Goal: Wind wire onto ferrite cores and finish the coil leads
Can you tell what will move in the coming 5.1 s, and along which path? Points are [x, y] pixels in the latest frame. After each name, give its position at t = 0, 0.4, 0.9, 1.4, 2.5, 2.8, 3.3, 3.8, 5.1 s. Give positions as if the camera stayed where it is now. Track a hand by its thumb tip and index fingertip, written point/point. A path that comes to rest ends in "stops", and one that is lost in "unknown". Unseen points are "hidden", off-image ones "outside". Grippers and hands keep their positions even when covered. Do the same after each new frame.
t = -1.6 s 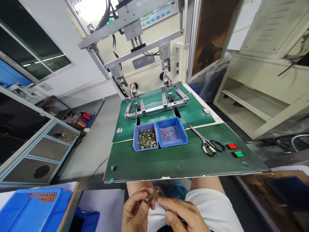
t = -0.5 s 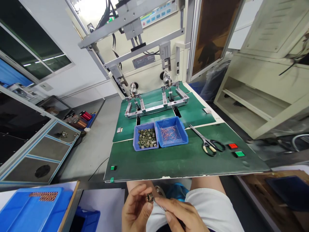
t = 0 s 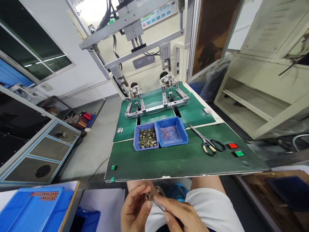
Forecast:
small wire-wound core: [149, 197] [148, 197] [149, 195] [151, 196] [152, 197] [152, 198] [154, 199] [149, 203] [153, 198]
small screwdriver: [163, 209] [164, 208] [164, 205] [163, 208] [164, 208] [164, 208] [165, 207] [179, 190] [168, 194]
left hand: [150, 200]/[143, 187] [150, 201]/[143, 188] [150, 198]/[146, 189] [151, 198]/[148, 189] [151, 201]/[148, 190] [152, 202]/[148, 190] [155, 204]/[150, 195] [152, 208]/[144, 193] [152, 201]/[148, 196]
right hand: [166, 213]/[151, 199] [166, 211]/[150, 198] [167, 207]/[155, 197] [166, 211]/[153, 198] [166, 210]/[152, 199] [168, 210]/[155, 196] [166, 209]/[150, 195] [187, 191]/[175, 177] [163, 200]/[164, 207]

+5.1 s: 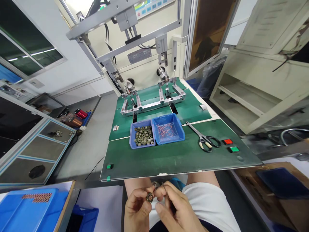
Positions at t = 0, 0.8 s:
small wire-wound core: [150, 197] [134, 188]
small screwdriver: [164, 191] [190, 190]
left hand: [148, 200]/[144, 194] [133, 189]/[129, 184]
right hand: [160, 198]/[161, 205] [182, 191]/[174, 189]

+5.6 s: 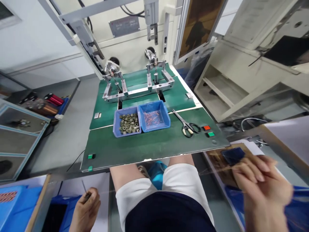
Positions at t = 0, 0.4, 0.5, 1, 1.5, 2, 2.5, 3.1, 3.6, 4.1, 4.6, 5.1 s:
small wire-wound core: [87, 196] [131, 181] [123, 175] [134, 177] [140, 180] [145, 182] [143, 185] [141, 180] [144, 181] [144, 181] [145, 183] [144, 184]
small screwdriver: hidden hidden hidden hidden [141, 185] [145, 177] [145, 181] [141, 183] [145, 185] [146, 186] [146, 188] hidden
left hand: [99, 189]/[95, 197] [142, 176]/[140, 182] [134, 171]/[132, 174] [135, 175]/[138, 176] [135, 177]/[142, 172] [145, 185]/[144, 173] [147, 183]/[146, 175] [141, 184]/[140, 176] [142, 186]/[142, 179] [143, 182]/[142, 181] [144, 183]/[143, 179] [145, 188]/[141, 182]

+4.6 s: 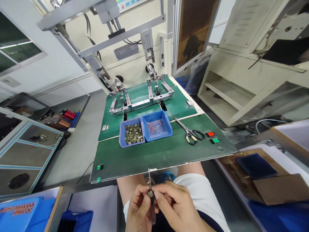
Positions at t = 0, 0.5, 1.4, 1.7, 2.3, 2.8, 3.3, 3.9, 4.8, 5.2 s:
small wire-wound core: [151, 193] [149, 195] [150, 196] [150, 197] [150, 197] [148, 192] [138, 185] [141, 188] stops
left hand: [149, 194]/[148, 189] [150, 198]/[146, 192] [152, 201]/[148, 190] [151, 200]/[147, 192] [152, 200]/[147, 193] [145, 197]/[145, 187] [137, 190]/[135, 180] [138, 192]/[137, 185] [140, 193]/[136, 187] [141, 193]/[136, 187]
right hand: [156, 191]/[150, 196] [156, 194]/[152, 197] [156, 195]/[154, 202] [155, 195]/[153, 201] [156, 196]/[152, 200] [157, 209]/[161, 211] [158, 201]/[145, 197] [155, 204]/[142, 184] [155, 204]/[142, 186] [156, 205]/[143, 186]

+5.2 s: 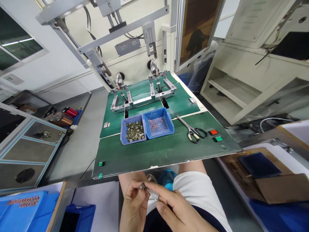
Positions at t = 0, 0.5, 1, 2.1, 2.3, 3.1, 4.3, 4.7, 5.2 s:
small screwdriver: [156, 200] [157, 200] [158, 199] [158, 200] [158, 201] [158, 199] [159, 194] [156, 197] [157, 192]
left hand: [142, 189]/[138, 184] [143, 189]/[139, 184] [144, 189]/[139, 185] [142, 191]/[142, 190] [141, 190]/[141, 189] [141, 191]/[142, 187] [140, 189]/[140, 179] [140, 193]/[139, 182] [137, 187]/[139, 183]
right hand: [157, 202]/[144, 183] [159, 202]/[144, 182] [159, 201]/[141, 184] [161, 200]/[143, 189] [161, 201]/[144, 186] [161, 200]/[143, 183] [160, 194]/[153, 190] [155, 198]/[141, 185] [159, 196]/[145, 181]

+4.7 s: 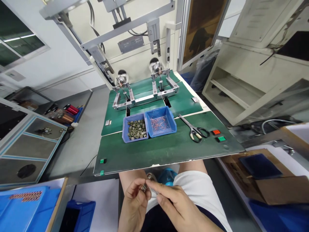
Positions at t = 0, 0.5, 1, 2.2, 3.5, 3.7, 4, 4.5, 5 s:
small wire-wound core: [143, 188] [142, 183] [143, 185] [146, 188] [146, 189] [149, 212] [146, 195] [154, 200] [150, 189]
small screwdriver: [157, 195] [159, 190] [155, 198] [155, 200] [183, 185] [188, 183] [164, 195] [167, 198] [178, 197]
left hand: [142, 190]/[141, 180] [139, 184]/[141, 181] [141, 185]/[140, 184] [153, 189]/[145, 189] [151, 190]/[145, 196] [143, 203]/[149, 204] [143, 201]/[145, 194] [157, 204]/[152, 196] [153, 190]/[149, 185]
right hand: [157, 195]/[143, 182] [161, 194]/[147, 179] [158, 201]/[144, 180] [159, 205]/[147, 180] [157, 205]/[147, 186] [179, 179]/[171, 162] [165, 195]/[154, 178] [160, 192]/[161, 204] [167, 191]/[168, 202]

